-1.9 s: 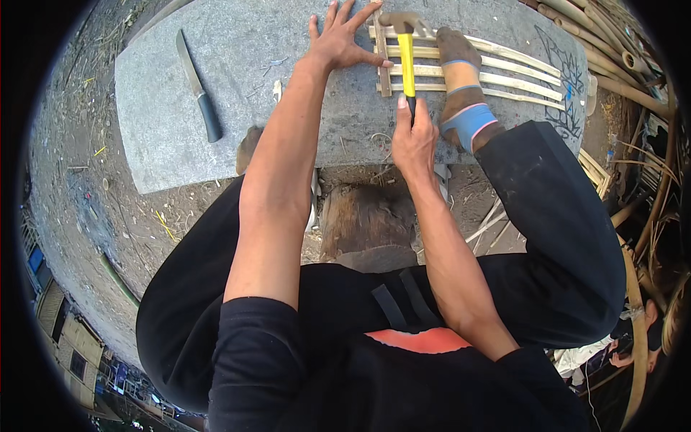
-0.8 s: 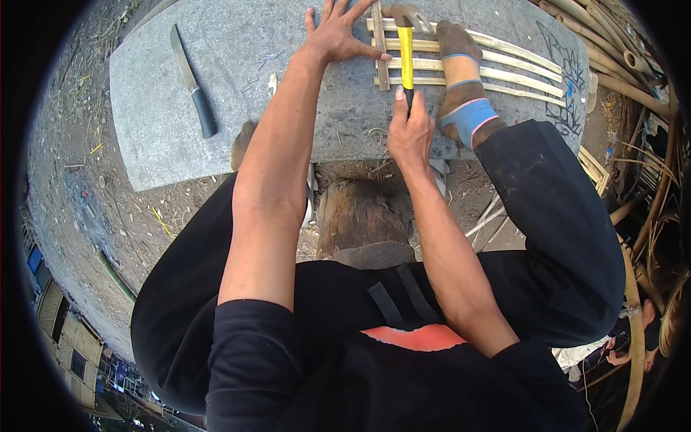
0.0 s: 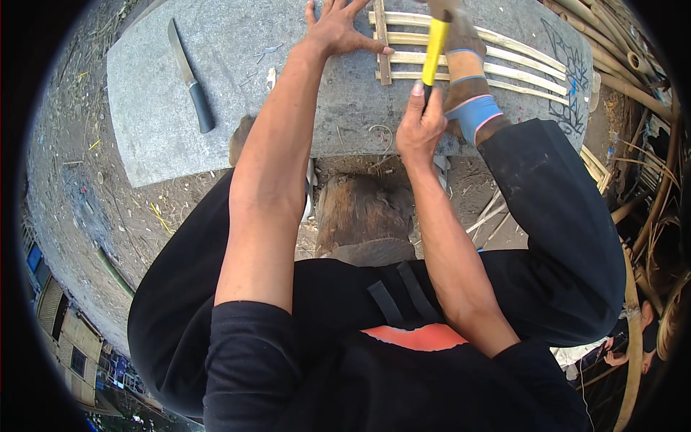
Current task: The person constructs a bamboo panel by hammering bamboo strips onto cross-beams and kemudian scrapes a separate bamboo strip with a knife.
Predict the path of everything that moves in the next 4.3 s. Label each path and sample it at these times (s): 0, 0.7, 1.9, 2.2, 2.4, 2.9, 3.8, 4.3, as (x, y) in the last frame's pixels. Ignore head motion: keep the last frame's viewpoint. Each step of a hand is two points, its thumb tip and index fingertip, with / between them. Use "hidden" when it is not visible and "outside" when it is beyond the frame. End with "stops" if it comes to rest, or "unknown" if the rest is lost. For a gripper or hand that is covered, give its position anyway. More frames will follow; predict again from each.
yellow-handled claw hammer: (435, 49) (401, 53) (402, 57) (412, 52) (417, 43) (414, 46) (402, 51) (413, 55)
right hand: (418, 87)/(418, 96) (396, 90)/(402, 98) (400, 89)/(406, 96) (402, 90)/(408, 97) (407, 82)/(412, 88) (404, 85)/(409, 92) (395, 89)/(403, 97) (404, 89)/(410, 97)

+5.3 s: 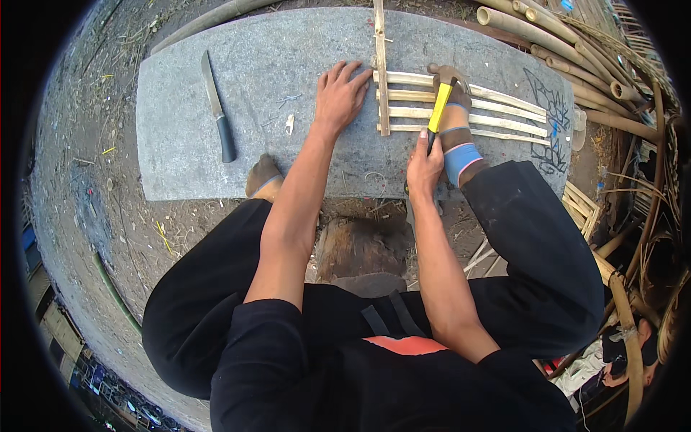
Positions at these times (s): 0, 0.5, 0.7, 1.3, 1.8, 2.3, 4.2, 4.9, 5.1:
yellow-handled claw hammer: (441, 104) (435, 96) (440, 92) (424, 93) (415, 74) (423, 29) (476, 59) stops
slatted bamboo panel with cross-beam: (430, 106) (430, 106) (430, 106) (430, 106) (430, 106) (430, 106) (445, 103) (438, 114) (436, 115)
left hand: (363, 87)/(368, 71) (335, 69)/(342, 55) (228, 26)/(239, 15) (210, 252)/(208, 246) (169, 297)/(163, 289) (183, 362)/(164, 349) (183, 381)/(166, 351) stops
right hand: (422, 132)/(418, 143) (416, 124)/(410, 137) (414, 120)/(409, 133) (400, 127)/(404, 136) (390, 113)/(398, 119) (390, 90)/(396, 94) (439, 82)/(445, 64) (417, 98)/(421, 85) (416, 100)/(421, 86)

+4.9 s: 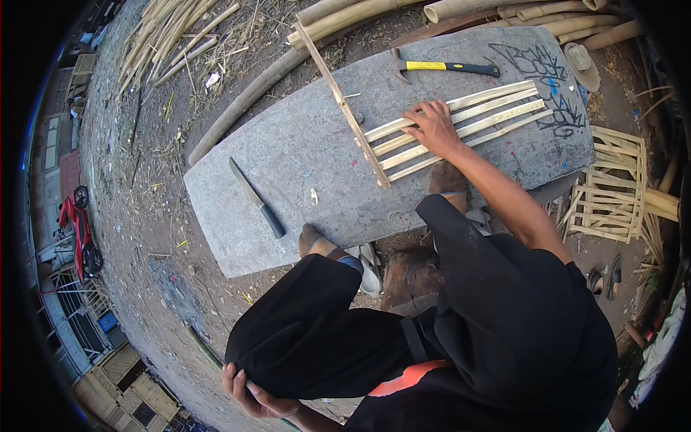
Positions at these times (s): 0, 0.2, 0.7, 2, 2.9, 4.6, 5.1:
single bamboo strip: hidden hidden hidden hidden (560, 238) (552, 233) (657, 115)
left hand: (250, 387)/(240, 369) (250, 387)/(239, 369) (250, 388)/(239, 371) (253, 388)/(241, 372) (234, 353)/(221, 331) (194, 347)/(192, 328) (285, 347)/(263, 321)
right hand: (406, 130)/(405, 116) (407, 132)/(406, 118) (408, 140)/(407, 121) (369, 148)/(363, 127) (522, 235)/(530, 232) (551, 253)/(556, 249) (630, 218)/(636, 194)

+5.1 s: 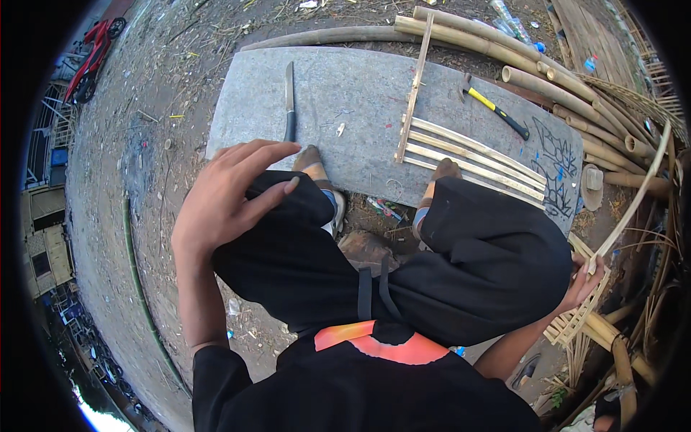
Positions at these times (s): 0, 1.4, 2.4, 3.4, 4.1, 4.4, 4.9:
single bamboo strip: (633, 205) (224, 22) (240, 54) (210, 76) (229, 67) (193, 81) (212, 94)
left hand: (286, 183)/(290, 146) (253, 30)/(238, 31) (247, 72)/(238, 56) (207, 66)/(235, 60) (233, 52)/(222, 37) (172, 62)/(175, 58) (138, 78)/(155, 78)
right hand: (585, 267)/(595, 256) (296, 88)/(319, 83) (360, 57)/(372, 59) (319, 48)/(331, 45) (249, 33)/(256, 25) (220, 27)/(228, 20) (280, 136)/(292, 127)

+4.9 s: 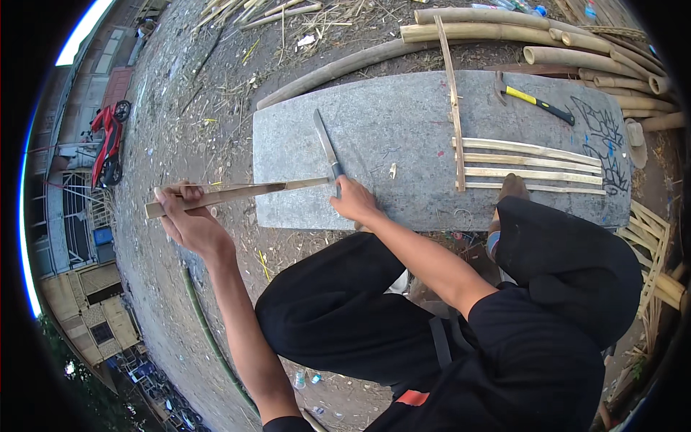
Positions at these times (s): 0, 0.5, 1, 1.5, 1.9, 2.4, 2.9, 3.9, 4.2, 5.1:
black-handled knife: (331, 157) (321, 157) (303, 179) (305, 185) (289, 200) (287, 199) (266, 207) (281, 202) (305, 192) (291, 194)
single bamboo strip: (246, 192) (222, 206) stops
left hand: (158, 198)/(176, 192) (156, 205)/(175, 194) (158, 213)/(176, 191) (161, 209)/(170, 204) (160, 203)/(178, 190) (157, 207)/(181, 190) (157, 207)/(179, 190) (159, 199)/(180, 186) (169, 200)/(187, 188) (161, 206)/(183, 201)
right hand: (330, 197)/(338, 183) (333, 191)/(341, 178) (341, 206)/(357, 202) (346, 214)/(358, 209) (325, 216)/(335, 208) (323, 209)/(338, 208) (309, 223)/(326, 222) (315, 218)/(335, 222) (328, 208)/(345, 212) (321, 207)/(345, 217)

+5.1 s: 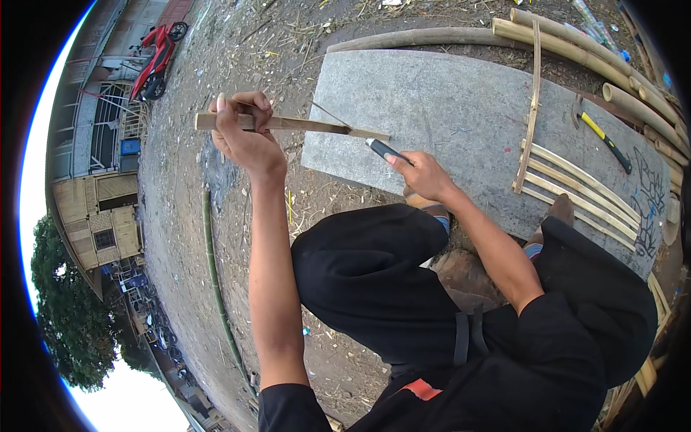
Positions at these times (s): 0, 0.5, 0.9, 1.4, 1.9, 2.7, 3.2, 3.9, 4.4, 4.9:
black-handled knife: (362, 136) (367, 134) (362, 136) (369, 134) (329, 128) (374, 135) (327, 134) (370, 135) (386, 142) (378, 139)
left hand: (220, 104)/(247, 105) (257, 82)/(237, 105) (278, 78)/(229, 77) (274, 79)/(235, 78) (273, 81)/(236, 84) (281, 78)/(246, 79) (276, 77)/(243, 79) (288, 72)/(247, 75) (290, 81)/(253, 80) (290, 73)/(248, 75)
right hand: (389, 159)/(407, 178) (395, 151)/(410, 174) (386, 164)/(404, 182) (398, 150)/(409, 174) (367, 158)/(387, 168) (396, 153)/(410, 176) (370, 167)/(392, 177) (393, 155)/(409, 180) (401, 162)/(415, 174) (399, 162)/(413, 183)

